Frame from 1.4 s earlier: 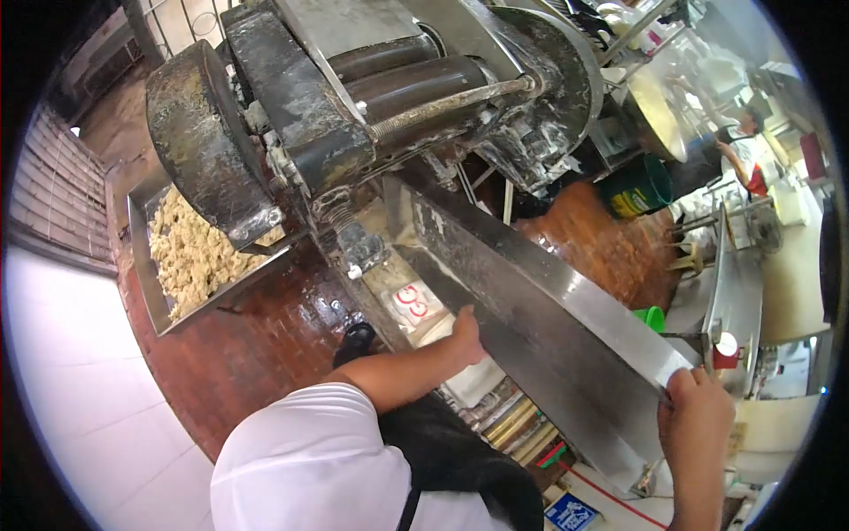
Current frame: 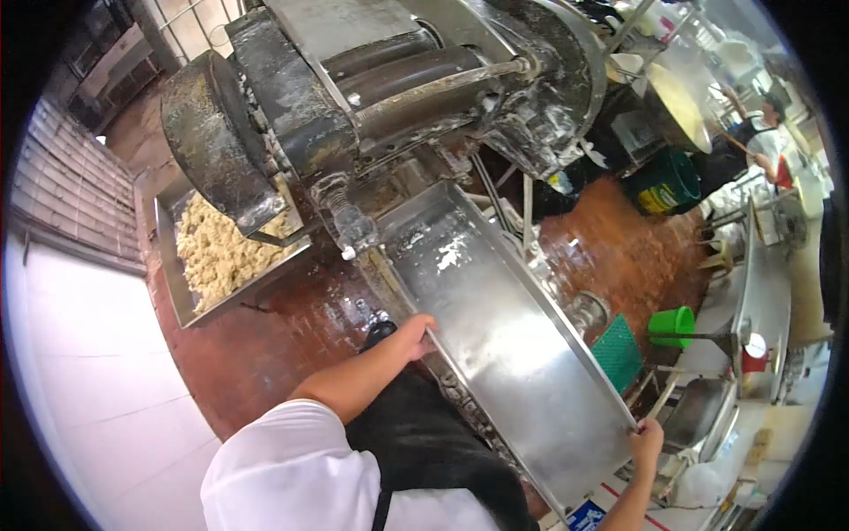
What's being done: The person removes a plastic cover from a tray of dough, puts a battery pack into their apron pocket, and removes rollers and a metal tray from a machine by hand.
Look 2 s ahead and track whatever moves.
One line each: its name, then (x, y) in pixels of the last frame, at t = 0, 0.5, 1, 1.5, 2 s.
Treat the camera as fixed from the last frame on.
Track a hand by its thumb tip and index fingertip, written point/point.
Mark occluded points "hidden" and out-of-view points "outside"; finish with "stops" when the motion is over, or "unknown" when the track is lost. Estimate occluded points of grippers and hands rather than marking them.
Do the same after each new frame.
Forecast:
long stainless steel tray: (501, 345) (468, 302) (450, 283) (457, 274) (468, 303)
left hand: (435, 326)/(440, 322) (409, 286)/(407, 285) (377, 252)/(376, 254) (380, 254)/(376, 271) (315, 225)/(322, 147)
right hand: (632, 435)/(643, 433) (601, 393)/(607, 392) (559, 351)/(566, 348) (498, 346)/(511, 340) (460, 395)/(475, 384)

